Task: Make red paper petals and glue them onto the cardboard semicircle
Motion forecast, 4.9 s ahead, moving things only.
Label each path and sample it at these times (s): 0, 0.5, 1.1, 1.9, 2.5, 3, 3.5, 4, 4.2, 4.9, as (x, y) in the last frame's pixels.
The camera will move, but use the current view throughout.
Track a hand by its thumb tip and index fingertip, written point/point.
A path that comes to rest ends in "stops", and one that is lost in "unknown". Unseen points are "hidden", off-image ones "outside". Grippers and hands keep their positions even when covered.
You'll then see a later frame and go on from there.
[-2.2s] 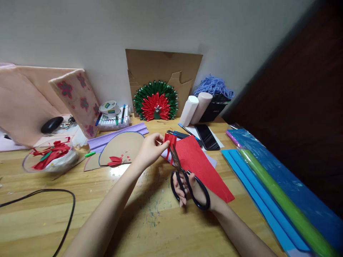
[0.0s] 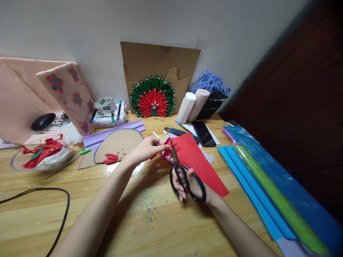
black-handled scissors: (181, 171) (180, 171) (180, 172) (180, 170) (179, 170) (179, 169) (191, 158) (200, 156) (202, 156) (191, 155)
small red paper petal: (167, 145) (167, 145) (169, 145) (168, 143) (168, 144) (166, 144) (172, 148) (183, 161) (183, 158) (166, 142)
left hand: (171, 149)/(162, 153) (170, 145)/(161, 152) (171, 145)/(166, 150) (168, 141)/(163, 148) (168, 143)/(165, 151) (166, 141)/(163, 149) (175, 146)/(173, 153) (184, 164)/(182, 164) (181, 158)/(181, 159) (169, 144)/(168, 143)
right hand: (192, 169)/(174, 181) (187, 172)/(176, 180) (191, 172)/(174, 179) (185, 173)/(175, 179) (182, 173)/(175, 176) (173, 174)/(175, 177) (196, 151)/(182, 166) (186, 156)/(186, 160) (188, 155)/(189, 158) (192, 156)/(195, 153)

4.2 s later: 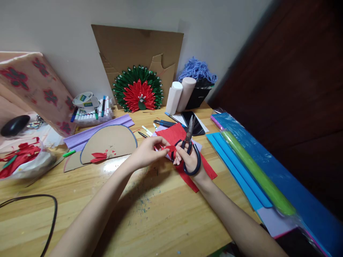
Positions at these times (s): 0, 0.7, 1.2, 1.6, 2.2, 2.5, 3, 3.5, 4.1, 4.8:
black-handled scissors: (188, 145) (180, 146) stops
small red paper petal: (171, 149) (153, 135) (170, 147) (170, 149) (170, 148) (170, 148) (172, 147) stops
left hand: (169, 150)/(169, 150) (155, 137)/(156, 136) (169, 148)/(170, 145) (169, 149)/(171, 147) (171, 151)/(171, 146) (172, 151)/(174, 145) (171, 150)/(174, 146) stops
right hand: (175, 146)/(177, 149) (181, 147)/(184, 143) (172, 149)/(174, 144) stops

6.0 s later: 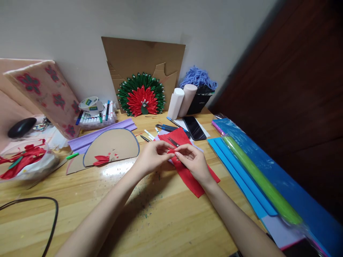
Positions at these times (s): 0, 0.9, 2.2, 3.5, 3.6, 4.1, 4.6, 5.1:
left hand: (175, 155)/(174, 151) (175, 157)/(175, 160) (176, 157)/(176, 158) (175, 154)/(173, 158) (176, 155)/(174, 157) (176, 148)/(173, 160) (178, 158)/(179, 159) (176, 156)/(178, 159)
right hand: (176, 154)/(176, 151) (176, 156)/(176, 155) (176, 154)/(178, 154) (177, 154)/(178, 155) (177, 154)/(178, 153) (181, 154)/(180, 154) (179, 160)/(177, 158) (180, 161)/(178, 159)

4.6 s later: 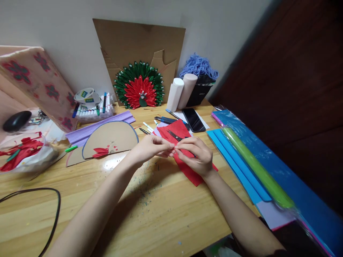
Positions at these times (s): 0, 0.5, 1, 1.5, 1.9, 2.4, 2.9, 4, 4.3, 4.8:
left hand: (177, 148)/(177, 149) (175, 146)/(177, 149) (176, 145)/(175, 147) (176, 146)/(174, 147) (174, 148)/(174, 148) (174, 145)/(174, 148) (175, 143)/(173, 150) (175, 148)/(170, 151) (173, 147)/(172, 151) (176, 146)/(175, 148)
right hand: (177, 150)/(175, 149) (179, 151)/(176, 150) (178, 147)/(176, 146) (177, 146)/(176, 146) (177, 146)/(176, 146) (176, 145)/(177, 140) (176, 144)/(181, 141) (175, 145)/(179, 143) (177, 146)/(175, 143) (178, 144)/(178, 144)

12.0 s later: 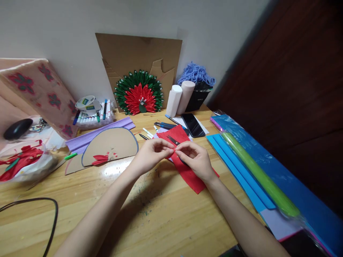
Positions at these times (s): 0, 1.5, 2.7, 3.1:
small red paper piece: hidden hidden (164, 157) (153, 179)
left hand: (176, 152)/(175, 150) (178, 152)/(178, 150) (167, 160)/(168, 160) (154, 169)/(155, 169)

